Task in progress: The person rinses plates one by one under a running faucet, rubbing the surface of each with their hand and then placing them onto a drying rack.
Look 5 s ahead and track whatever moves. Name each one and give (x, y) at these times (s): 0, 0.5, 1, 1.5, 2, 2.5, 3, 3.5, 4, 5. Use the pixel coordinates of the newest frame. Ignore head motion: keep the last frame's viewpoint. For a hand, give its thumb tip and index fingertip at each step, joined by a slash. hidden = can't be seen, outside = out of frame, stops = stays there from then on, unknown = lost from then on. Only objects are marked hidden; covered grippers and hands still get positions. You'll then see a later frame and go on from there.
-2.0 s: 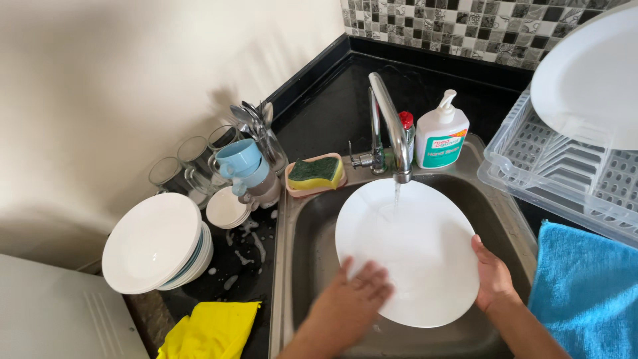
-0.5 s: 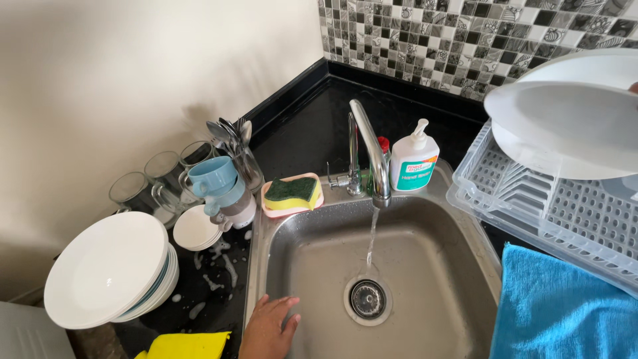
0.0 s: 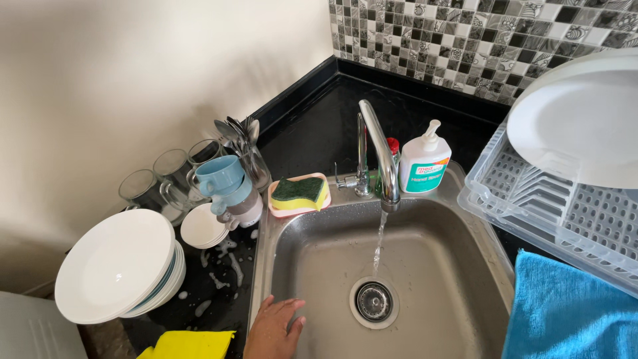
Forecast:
stack of small white plates: (119, 267) (119, 267) (119, 267) (116, 278) (183, 303) (352, 273) (376, 267) (374, 270) (378, 273) (379, 274)
small white plate: (115, 265) (115, 265) (115, 265) (111, 274) (181, 304) (351, 273) (375, 267) (373, 270) (378, 273) (379, 274)
left hand: (300, 320)/(302, 303) (180, 317)/(172, 308) (32, 334)/(52, 326) (1, 319)/(70, 287) (97, 333)/(136, 310) (302, 296)/(296, 260) (341, 286)/(338, 260) (341, 260)/(329, 250) (342, 272)/(342, 262) (334, 262)/(337, 257)

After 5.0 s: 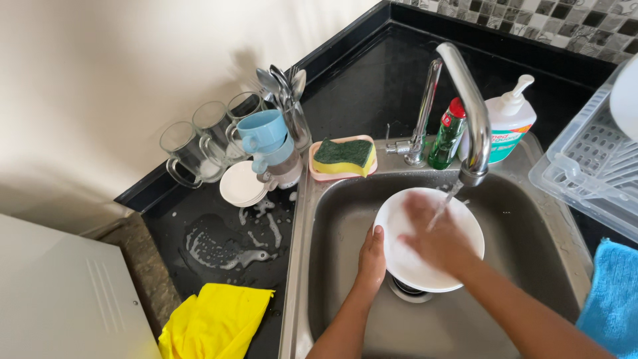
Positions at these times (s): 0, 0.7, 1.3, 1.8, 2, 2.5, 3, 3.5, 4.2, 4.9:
left hand: (379, 223)/(380, 219) (399, 240)/(380, 208) (459, 246)/(441, 214) (468, 257)/(459, 220) (409, 220)/(401, 192) (379, 216)/(379, 203) (377, 218)/(377, 203) (461, 257)/(446, 223) (380, 226)/(370, 203) (380, 227)/(373, 210)
right hand: (402, 239)/(404, 204) (474, 223)/(473, 206) (477, 227)/(472, 220) (479, 220)/(472, 218) (475, 225)/(475, 213) (412, 231)/(415, 196) (396, 250)/(388, 221) (470, 232)/(472, 222) (426, 255)/(432, 232) (434, 222)/(433, 193)

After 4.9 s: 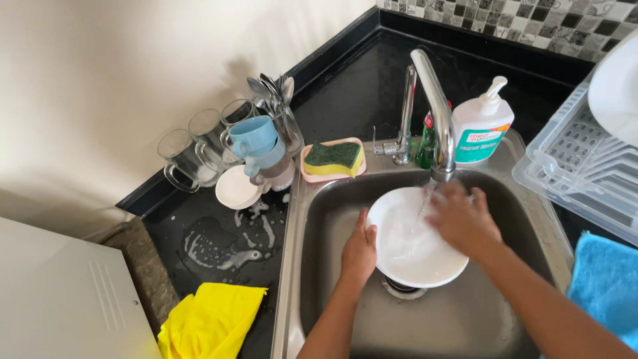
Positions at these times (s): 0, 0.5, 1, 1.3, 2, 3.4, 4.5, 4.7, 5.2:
small white plate: (418, 237) (418, 237) (418, 237) (417, 227) (434, 235) (408, 232) (421, 214) (434, 217) (426, 222)
left hand: (372, 226)/(365, 210) (423, 283)/(375, 236) (421, 292)/(369, 231) (419, 286)/(373, 232) (402, 253)/(400, 250) (352, 238)/(357, 236) (365, 217)/(368, 220) (375, 217)/(378, 220) (368, 221)/(372, 221)
right hand: (426, 221)/(424, 192) (454, 212)/(458, 209) (454, 205)/(457, 212) (450, 195)/(450, 198) (480, 210)/(455, 225) (413, 197)/(407, 178) (412, 206)/(411, 165) (387, 231)/(379, 191) (449, 179)/(445, 166)

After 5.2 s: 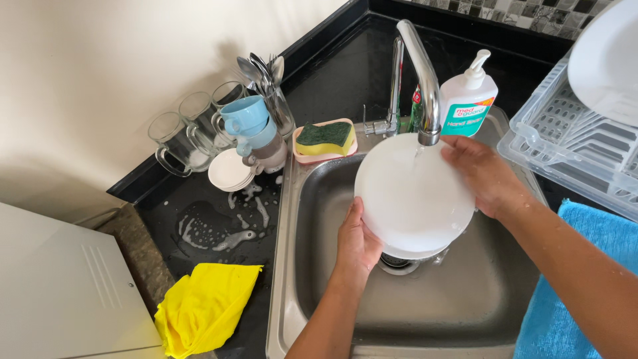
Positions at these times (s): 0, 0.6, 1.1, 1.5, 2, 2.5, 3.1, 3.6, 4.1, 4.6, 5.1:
small white plate: (415, 193) (422, 206) (409, 203) (406, 199) (460, 165) (477, 171) (562, 258) (609, 306) (600, 286) stops
small white plate: (420, 220) (420, 220) (420, 220) (420, 220) (420, 220) (420, 220) (418, 206) (413, 201) (424, 215) (420, 211) (404, 211)
left hand: (359, 196)/(363, 196) (410, 253)/(417, 239) (453, 221)/(445, 183) (452, 230)/(444, 190) (434, 234)/(417, 201) (434, 215)/(421, 186) (364, 193)/(353, 184) (353, 185)/(347, 185) (364, 196)/(368, 186) (363, 196)/(369, 184) (441, 213)/(424, 186)
right hand: (436, 150)/(431, 140) (462, 186)/(439, 177) (448, 175)/(440, 168) (445, 164)/(442, 157) (484, 146)/(469, 122) (493, 157)/(479, 135) unknown

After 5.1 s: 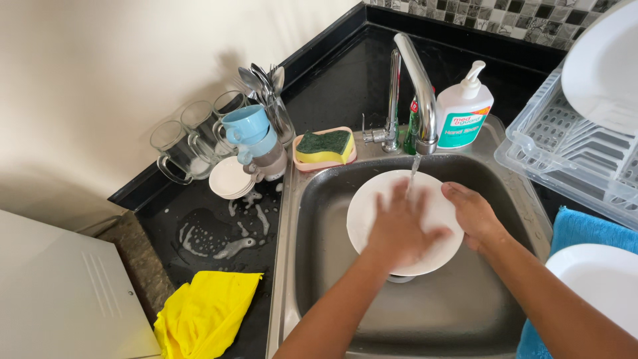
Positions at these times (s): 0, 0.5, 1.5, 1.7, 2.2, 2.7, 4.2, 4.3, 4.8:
small white plate: (405, 222) (409, 214) (407, 210) (409, 208) (409, 205) (420, 200) (422, 205) (420, 204) (417, 208)
left hand: (441, 222)/(424, 193) (435, 204)/(412, 175) (444, 215)/(434, 182) (445, 217)/(434, 183) (400, 235)/(405, 232) (371, 190)/(377, 191) (362, 201)/(369, 196) (363, 202)/(369, 196) (356, 205)/(364, 199)
right hand: (446, 184)/(439, 184) (453, 183)/(444, 182) (454, 183)/(446, 179) (454, 179)/(445, 175) (449, 181)/(430, 201) (479, 195)/(470, 206) (400, 212)/(395, 177) (413, 187)/(425, 150) (451, 175)/(452, 149)

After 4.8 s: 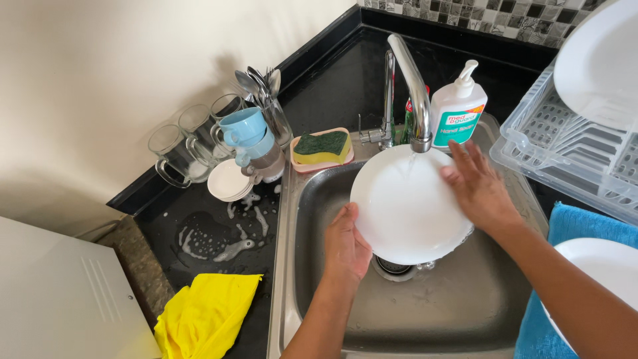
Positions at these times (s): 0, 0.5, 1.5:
small white plate: (412, 204) (433, 222) (423, 198)
left hand: (352, 203)/(359, 197) (409, 263)/(424, 256) (436, 257)/(424, 225)
right hand: (443, 170)/(444, 145) (476, 195)/(453, 191) (471, 186)/(463, 181)

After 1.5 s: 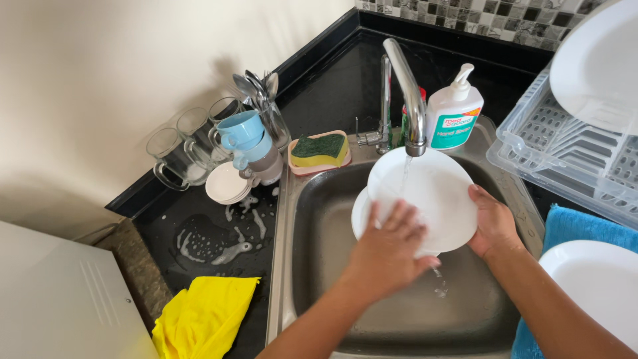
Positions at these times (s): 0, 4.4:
small white plate: (423, 200) (605, 99)
left hand: (436, 260)/(424, 228) (364, 219)/(349, 204)
right hand: (471, 189)/(463, 184) (471, 156)/(464, 133)

